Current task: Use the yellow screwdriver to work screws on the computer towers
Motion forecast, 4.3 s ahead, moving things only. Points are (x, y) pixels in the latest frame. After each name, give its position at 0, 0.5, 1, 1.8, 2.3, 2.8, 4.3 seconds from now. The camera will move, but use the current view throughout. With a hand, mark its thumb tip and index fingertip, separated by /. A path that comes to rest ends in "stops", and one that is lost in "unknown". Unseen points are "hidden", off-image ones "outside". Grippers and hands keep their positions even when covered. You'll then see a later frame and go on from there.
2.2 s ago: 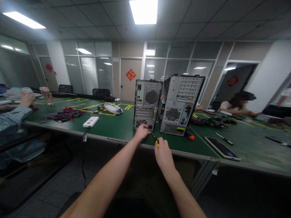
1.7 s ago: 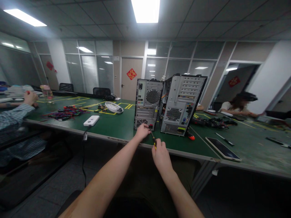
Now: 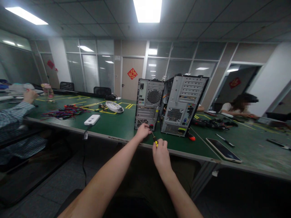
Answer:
left hand: (150, 130)/(149, 127) (150, 130)/(149, 127) (139, 124)/(139, 122) (140, 128)/(134, 123) stops
right hand: (155, 144)/(156, 143) (155, 145)/(154, 141) (158, 145)/(157, 142) (160, 148)/(157, 144) (157, 152)/(157, 146) (157, 147)/(158, 145) (157, 149)/(152, 144)

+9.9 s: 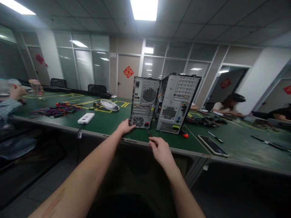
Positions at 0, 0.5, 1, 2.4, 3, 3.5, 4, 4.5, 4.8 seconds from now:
right hand: (151, 141)/(148, 138) (149, 142)/(148, 137) (150, 140)/(149, 137) (148, 148)/(146, 142) (149, 145)/(149, 142) (150, 148)/(148, 143) (150, 148)/(149, 143) (151, 144)/(148, 141) (152, 148)/(148, 142)

